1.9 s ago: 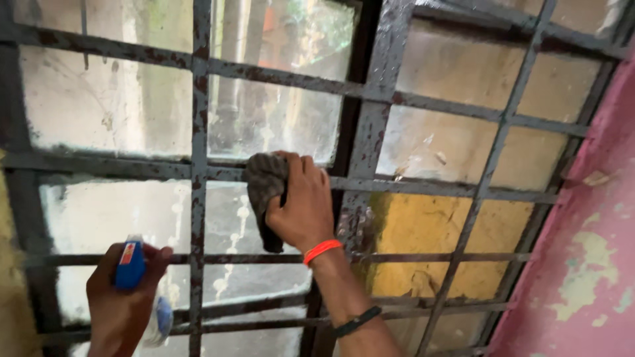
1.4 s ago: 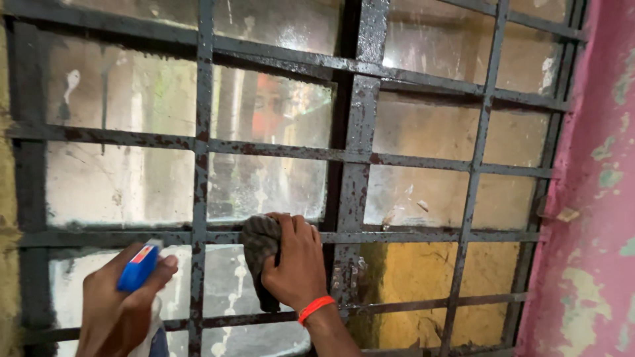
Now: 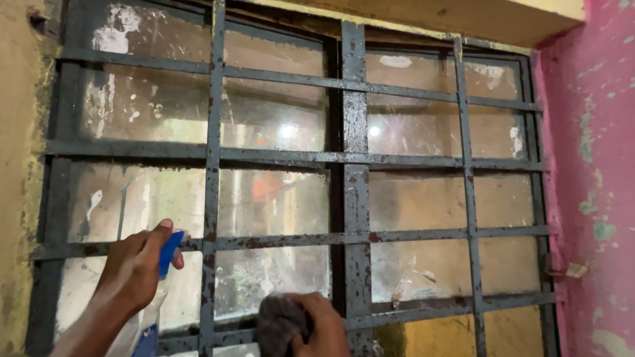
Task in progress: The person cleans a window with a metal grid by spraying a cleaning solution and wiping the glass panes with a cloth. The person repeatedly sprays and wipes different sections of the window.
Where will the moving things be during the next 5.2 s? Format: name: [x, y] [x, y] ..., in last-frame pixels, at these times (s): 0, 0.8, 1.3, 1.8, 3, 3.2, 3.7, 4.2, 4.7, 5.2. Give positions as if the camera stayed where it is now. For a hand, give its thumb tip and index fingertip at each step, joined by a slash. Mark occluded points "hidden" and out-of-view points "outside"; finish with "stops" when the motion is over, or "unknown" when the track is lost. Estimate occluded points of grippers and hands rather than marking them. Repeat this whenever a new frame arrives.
clear spray bottle with blue nozzle: [149, 309] [161, 302] [147, 314] [164, 284] [117, 288] [78, 303] [71, 329] [66, 336] [72, 323] [87, 323]
dark grey checked cloth: [282, 322] [241, 228] [276, 287] [235, 210] [244, 191] [238, 182] [135, 213] [139, 224] [149, 228] [273, 209]
left hand: [165, 218]/[175, 262] [179, 225]/[177, 265] [177, 224]/[174, 265] [175, 228]/[172, 264] [160, 184]/[159, 230] [116, 190]/[124, 230] [92, 231]/[105, 265] [102, 223]/[111, 268] [99, 225]/[108, 265] [109, 229]/[112, 271]
right hand: [298, 330]/[291, 296] [224, 246]/[246, 196] [294, 292]/[277, 255] [244, 203]/[230, 177] [252, 200]/[240, 195] [235, 183]/[225, 169] [134, 197]/[130, 190] [159, 214]/[166, 208] [177, 219]/[158, 189] [296, 201]/[281, 172]

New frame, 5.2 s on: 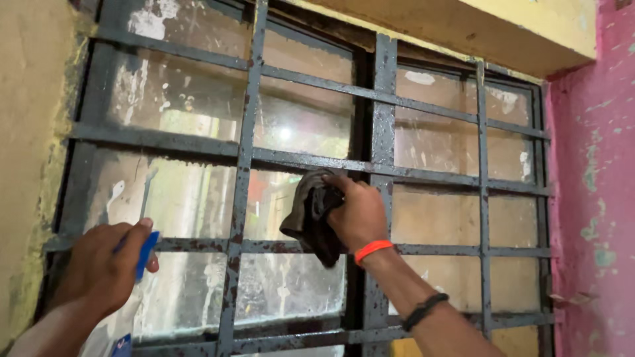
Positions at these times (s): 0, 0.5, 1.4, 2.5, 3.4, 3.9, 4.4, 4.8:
clear spray bottle with blue nozzle: [119, 319] [117, 319] outside [189, 337] outside outside [164, 327] [200, 274]
dark grey checked cloth: [316, 213] [268, 213] [309, 296] [283, 269] [303, 325] [300, 325] [311, 305] [296, 246]
left hand: [148, 219]/[144, 264] [152, 212]/[153, 256] [216, 250]/[211, 277] [219, 253]/[210, 291] [204, 316]/[182, 317] [175, 326]/[165, 336] [204, 289]/[185, 283] [231, 250]/[200, 238]
right hand: [340, 208]/[327, 177] [285, 232]/[266, 213] [319, 294]/[317, 268] [289, 284]/[270, 245] [322, 333]/[321, 303] [321, 333]/[320, 304] [330, 318]/[318, 286] [308, 242]/[311, 218]

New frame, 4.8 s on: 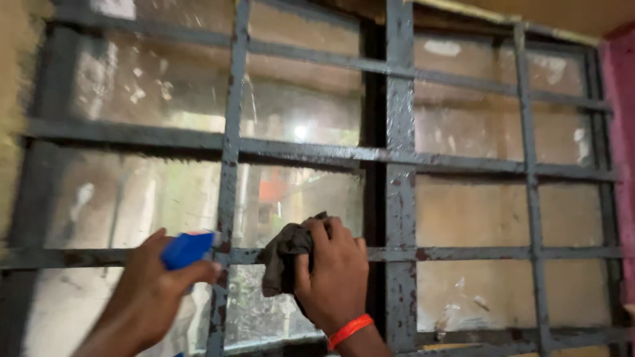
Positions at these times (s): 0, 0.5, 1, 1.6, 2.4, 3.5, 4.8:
clear spray bottle with blue nozzle: [179, 293] [176, 306] outside outside outside outside outside
dark grey checked cloth: [288, 256] [290, 252] [323, 264] outside outside outside outside
left hand: [212, 263]/[182, 249] [197, 243]/[206, 246] [178, 343]/[180, 333] outside outside outside outside
right hand: [303, 250]/[305, 221] [305, 245]/[308, 221] [342, 250]/[333, 223] outside/[245, 309] outside outside outside

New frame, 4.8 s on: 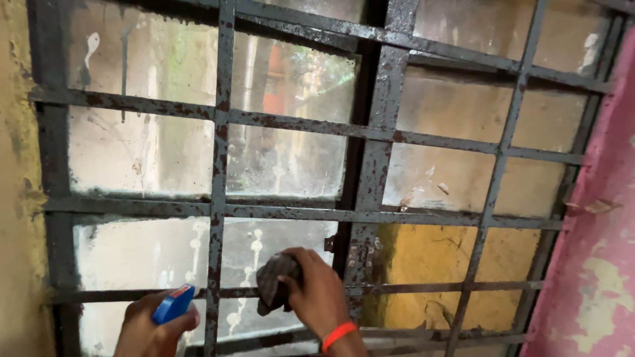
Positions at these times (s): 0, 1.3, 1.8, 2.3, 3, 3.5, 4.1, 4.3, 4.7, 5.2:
clear spray bottle with blue nozzle: [173, 319] outside [154, 350] outside outside outside outside outside outside [164, 289]
dark grey checked cloth: [276, 280] [273, 281] [300, 251] [254, 259] [232, 351] outside outside [226, 332] [246, 331] [283, 277]
left hand: [196, 315]/[193, 299] [191, 294]/[188, 295] [192, 288]/[187, 290] [197, 300]/[187, 305] [195, 298]/[189, 298] [193, 304]/[189, 299] [193, 300]/[187, 299] [194, 301]/[190, 297] [190, 297]/[187, 293] [184, 293]/[185, 277]
right hand: [282, 280]/[284, 258] [278, 275]/[287, 253] [310, 249]/[327, 234] [258, 251]/[275, 236] [238, 335]/[247, 319] outside/[249, 345] [234, 344]/[246, 332] [235, 309]/[251, 297] [246, 315]/[256, 299] [302, 268]/[312, 253]

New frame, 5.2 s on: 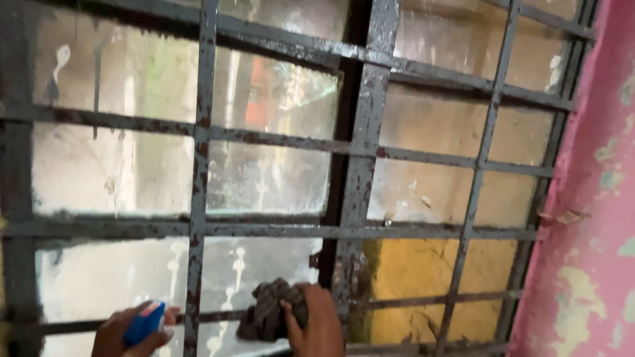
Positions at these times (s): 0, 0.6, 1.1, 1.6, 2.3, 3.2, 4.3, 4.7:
clear spray bottle with blue nozzle: [146, 329] [177, 281] [147, 289] [134, 321] [157, 275] [154, 207] [149, 188] [124, 209]
dark grey checked cloth: [270, 311] [280, 296] [278, 280] [252, 237] [278, 188] [273, 186] [247, 83] [257, 103]
left hand: [167, 332]/[167, 315] [200, 278]/[194, 269] [184, 247]/[175, 232] [179, 246]/[165, 240] [180, 259]/[173, 249] [181, 183]/[171, 196] [178, 130]/[164, 137] [168, 131]/[160, 139]
right hand: [288, 300]/[298, 285] [293, 292]/[304, 277] [285, 286]/[296, 260] [267, 214]/[281, 205] [292, 176]/[314, 161] [284, 180]/[302, 173] [269, 70]/[263, 50] [280, 95]/[268, 80]

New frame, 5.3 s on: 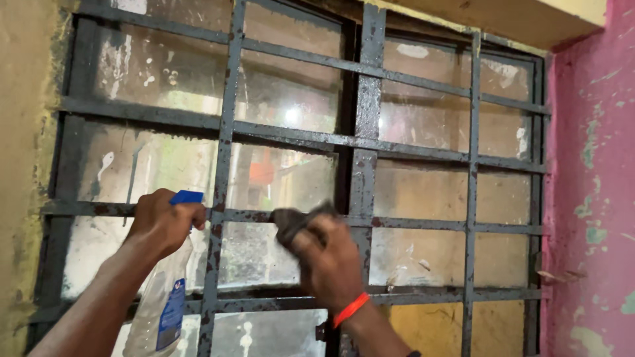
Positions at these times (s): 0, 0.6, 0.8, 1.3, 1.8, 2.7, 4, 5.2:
clear spray bottle with blue nozzle: [167, 283] [175, 272] [171, 274] [168, 287] [164, 293] [171, 239] [171, 329] [111, 325]
dark grey checked cloth: [298, 224] [269, 232] [263, 238] [243, 266] [243, 271] [260, 172] [273, 299] [282, 293]
left hand: [199, 216]/[194, 228] [201, 214]/[197, 223] [200, 212]/[196, 223] [197, 219]/[194, 228] [198, 225]/[193, 233] [195, 212]/[191, 220] [191, 269]/[193, 241] [140, 259]/[135, 254]
right hand: [302, 251]/[293, 238] [263, 263]/[284, 222] [274, 252]/[284, 215] [254, 279]/[232, 248] [265, 287]/[235, 263] [265, 155]/[263, 142] [290, 301]/[277, 269] [281, 303]/[292, 263]

